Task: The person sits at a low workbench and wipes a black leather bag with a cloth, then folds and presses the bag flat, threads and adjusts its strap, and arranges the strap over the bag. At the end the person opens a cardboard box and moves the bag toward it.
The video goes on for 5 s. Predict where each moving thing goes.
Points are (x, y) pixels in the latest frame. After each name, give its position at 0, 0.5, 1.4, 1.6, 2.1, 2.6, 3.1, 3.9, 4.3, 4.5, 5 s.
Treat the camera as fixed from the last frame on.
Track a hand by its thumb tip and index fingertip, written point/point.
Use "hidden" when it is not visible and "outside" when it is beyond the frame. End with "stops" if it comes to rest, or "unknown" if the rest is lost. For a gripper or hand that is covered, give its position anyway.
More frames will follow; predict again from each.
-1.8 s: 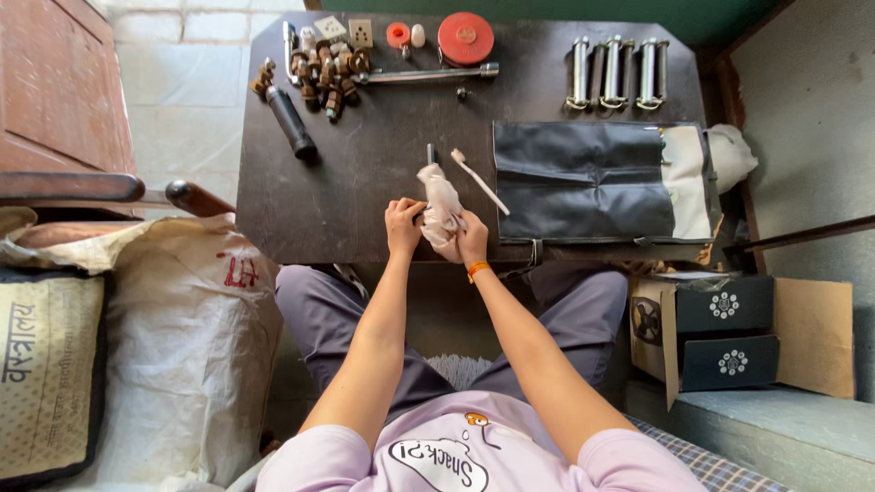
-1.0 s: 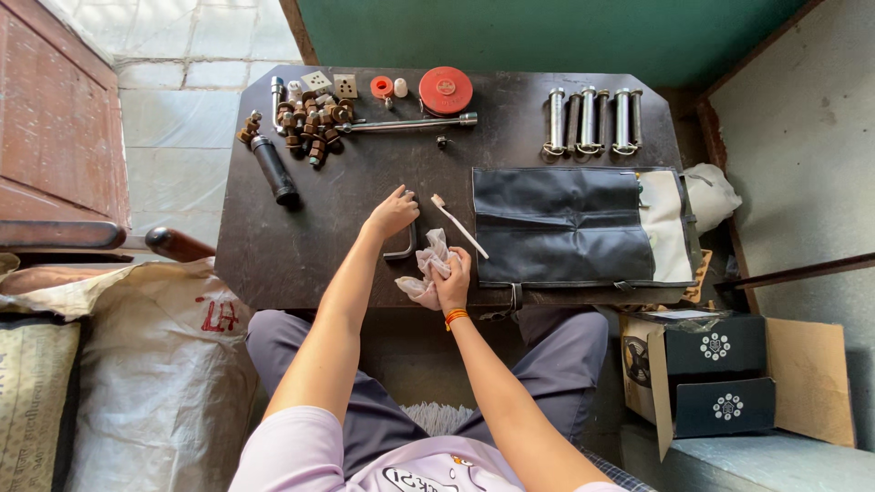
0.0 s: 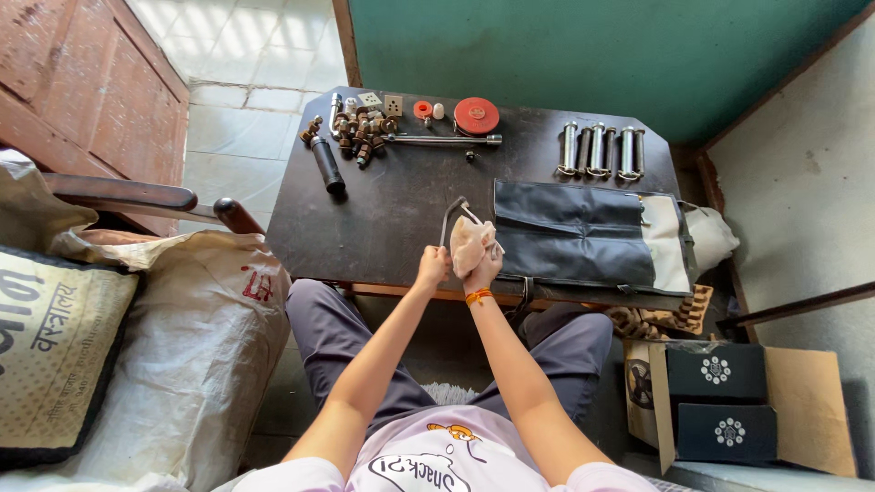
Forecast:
pale pink cloth: (469, 245) (455, 250) (462, 230) (461, 213) (465, 272) (478, 241) (472, 252) (447, 251) (497, 230) (464, 244) (456, 239)
large black hex key: (446, 224) (477, 219) (483, 278) (467, 260) (469, 267) (471, 274) (479, 290) (455, 223) (466, 255) (465, 275) (467, 282)
left hand: (448, 245)/(446, 251) (467, 269)/(471, 260) (471, 284)/(473, 300) (460, 271)/(464, 285) (470, 286)/(472, 300) (461, 278)/(463, 295) (473, 289)/(472, 308) (448, 270)/(451, 281) (454, 270)/(456, 288) (458, 274)/(460, 294) (459, 283)/(456, 300)
right hand: (491, 237)/(486, 232) (460, 228)/(461, 237) (460, 200)/(464, 200) (481, 186)/(493, 179) (465, 278)/(467, 272) (505, 213)/(502, 232) (492, 221)/(477, 241) (451, 272)/(449, 260) (527, 216)/(513, 230) (485, 216)/(473, 228) (463, 215)/(466, 227)

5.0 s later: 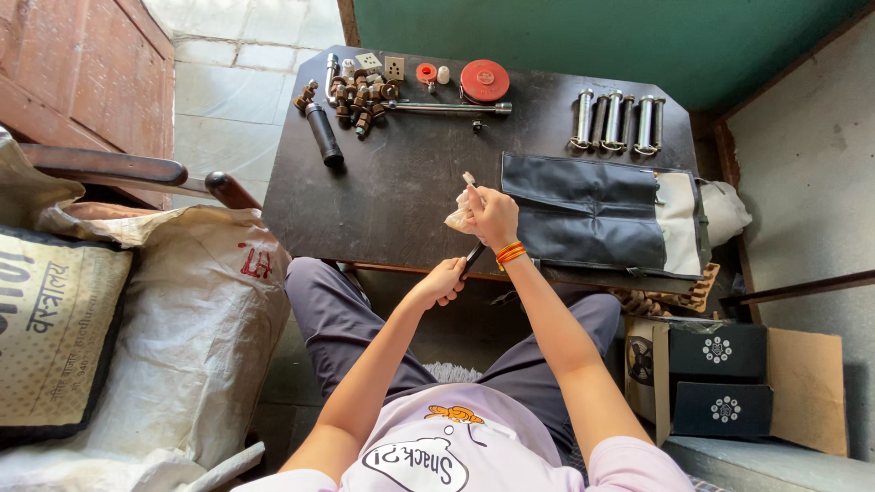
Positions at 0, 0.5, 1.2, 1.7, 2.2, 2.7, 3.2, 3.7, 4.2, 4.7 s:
pale pink cloth: (462, 213) (474, 168) (365, 149) (348, 139) stops
large black hex key: (473, 257) (424, 230) (362, 200) (380, 201) (464, 214) (542, 226) (630, 236) (698, 254) (692, 258) (665, 255)
left hand: (464, 258)/(461, 276) (415, 247)/(419, 264) (355, 218)/(364, 232) (372, 215)/(377, 232) (452, 222)/(450, 240) (526, 227)/(517, 246) (598, 233)/(590, 229) (645, 246)/(656, 244) (652, 243)/(655, 243) (649, 240)/(656, 239)
right hand: (469, 188)/(472, 200) (492, 140)/(488, 142) (394, 132)/(396, 142) (412, 149)/(404, 148) (475, 187)/(475, 172) (555, 204)/(561, 190) (667, 224)/(673, 221) (744, 254)/(761, 251) (739, 251)/(753, 247) (686, 242)/(696, 235)

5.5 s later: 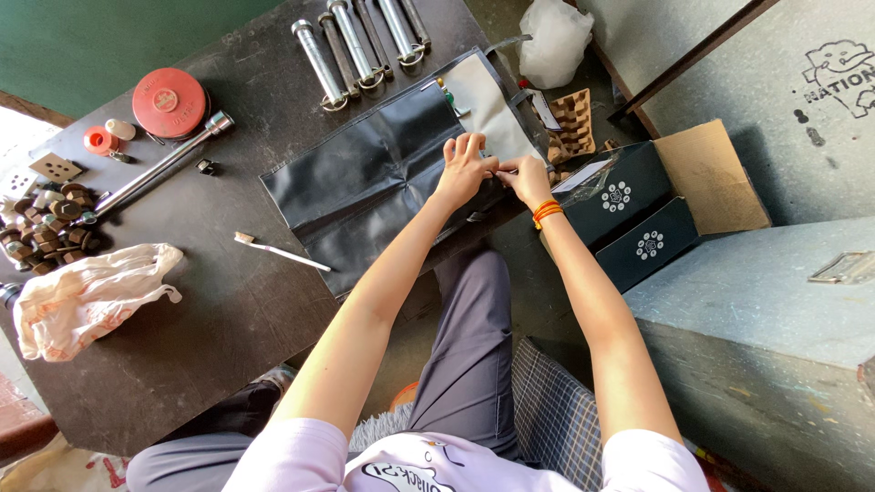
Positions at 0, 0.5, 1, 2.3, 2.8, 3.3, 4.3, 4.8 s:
black leather tool bag with straps: (403, 172) (406, 178) (413, 176) (345, 226) (335, 241) (341, 242) stops
pale pink cloth: (90, 297) (90, 297) (90, 297) (90, 297) (90, 297) (90, 297) (294, 257) (323, 220)
white toothbrush: (283, 253) (283, 253) (283, 253) (283, 253) (283, 253) (197, 296) stops
left hand: (490, 176)/(493, 171) (487, 199)/(469, 160) (450, 247)/(427, 201) (361, 289)/(353, 261) (321, 334)/(299, 308) (249, 320)/(210, 312) (288, 266)/(273, 241) (336, 233)/(321, 199)
right hand: (498, 173)/(499, 168) (517, 163)/(519, 154) (465, 221)/(507, 165) (399, 274)/(431, 217) (361, 315)/(362, 268) (313, 348)/(304, 307) (303, 358)/(297, 307) (307, 357)/(300, 307)

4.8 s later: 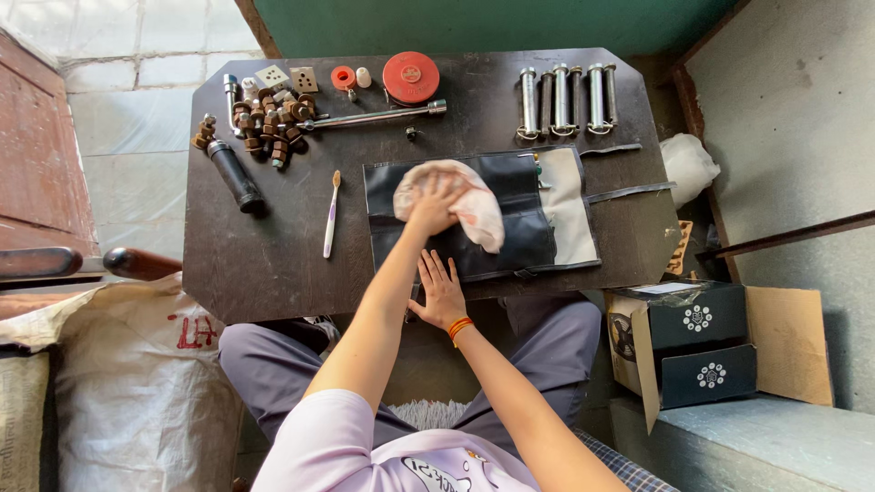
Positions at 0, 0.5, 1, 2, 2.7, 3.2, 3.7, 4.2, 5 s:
black leather tool bag with straps: (498, 212) (498, 212) (498, 212) (473, 220) (469, 217) (470, 213) (499, 209) stops
pale pink cloth: (458, 200) (399, 212) (275, 179) (255, 211) stops
left hand: (463, 215)/(467, 183) (395, 222)/(388, 191) (259, 191)/(238, 163) (404, 325)/(386, 319) (383, 256)/(354, 256) (387, 232)/(383, 221) (450, 221)/(438, 194) (490, 238)/(468, 207) (477, 240)/(477, 217)
right hand: (404, 301)/(421, 256) (396, 301)/(418, 254) (392, 302)/(409, 256) (459, 303)/(459, 294) (465, 293)/(471, 274) (465, 279)/(483, 249) (460, 282)/(483, 248) (462, 285)/(482, 251) (559, 243)/(589, 230)

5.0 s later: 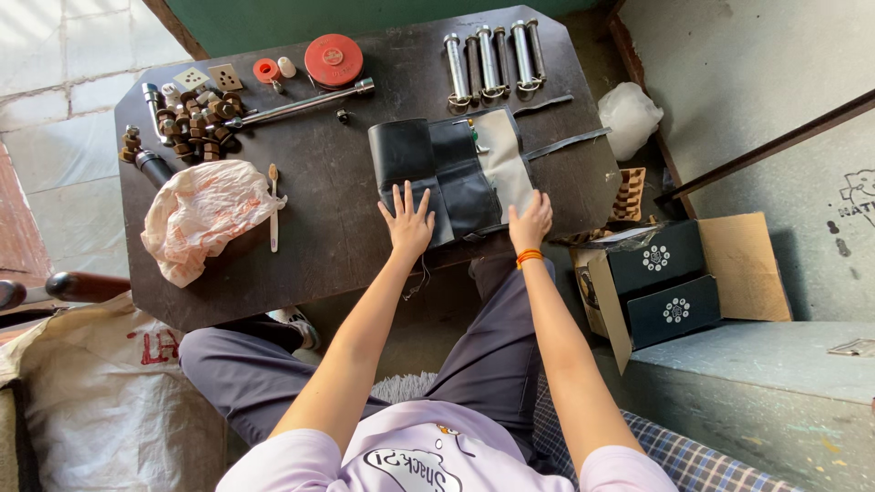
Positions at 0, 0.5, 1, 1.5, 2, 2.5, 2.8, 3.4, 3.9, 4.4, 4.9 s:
black leather tool bag with straps: (453, 178) (449, 180) (446, 180) (433, 183) (406, 188) (398, 195) (404, 189) (399, 192) (395, 188) (393, 185) (395, 194)
left hand: (431, 215)/(428, 192) (453, 255)/(426, 207) (441, 255)/(442, 217) (428, 257)/(435, 217) (398, 262)/(400, 225) (442, 225)/(439, 200) (442, 221)/(431, 201) (431, 209)/(424, 203) (426, 202)/(418, 199) (425, 202)/(417, 198) (425, 209)/(418, 205)
right hand: (511, 204)/(537, 188) (502, 193)/(532, 183) (493, 193)/(512, 172) (474, 207)/(469, 186) (438, 216)/(432, 197) (439, 221)/(427, 212) (482, 210)/(477, 197) (463, 203)/(461, 169) (464, 236)/(467, 217) (495, 226)/(497, 222) (493, 175)/(494, 185)

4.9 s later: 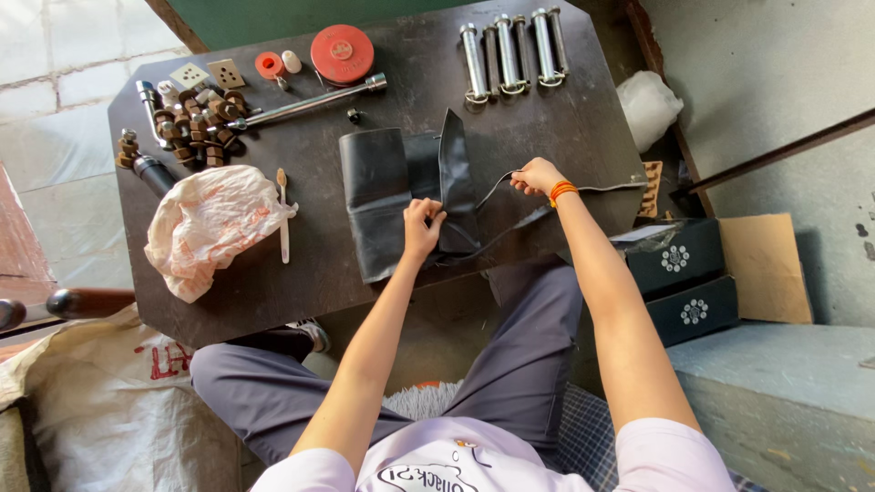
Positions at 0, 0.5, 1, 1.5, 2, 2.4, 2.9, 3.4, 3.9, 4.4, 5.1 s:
black leather tool bag with straps: (410, 195) (413, 196) (415, 195) (411, 193) (412, 193) (407, 193) (409, 193) (411, 193) (409, 193) (428, 195) (434, 197)
left hand: (444, 214)/(437, 211) (449, 216)/(441, 218) (452, 224)/(451, 223) (447, 211)/(454, 188) (449, 219)/(446, 204) (447, 214)/(446, 205) (447, 216)/(446, 204) (455, 217)/(445, 189) (442, 199)/(440, 195) (368, 190)/(334, 180) (373, 203)/(338, 172)
right hand: (513, 175)/(514, 186) (471, 152)/(476, 153) (440, 124)/(438, 114) (416, 112)/(417, 104) (448, 110)/(450, 114) (450, 189)/(447, 182) (451, 112)/(452, 110) (443, 160)/(443, 152) (463, 192)/(467, 194) (513, 137)/(533, 131) (483, 171)/(507, 143)

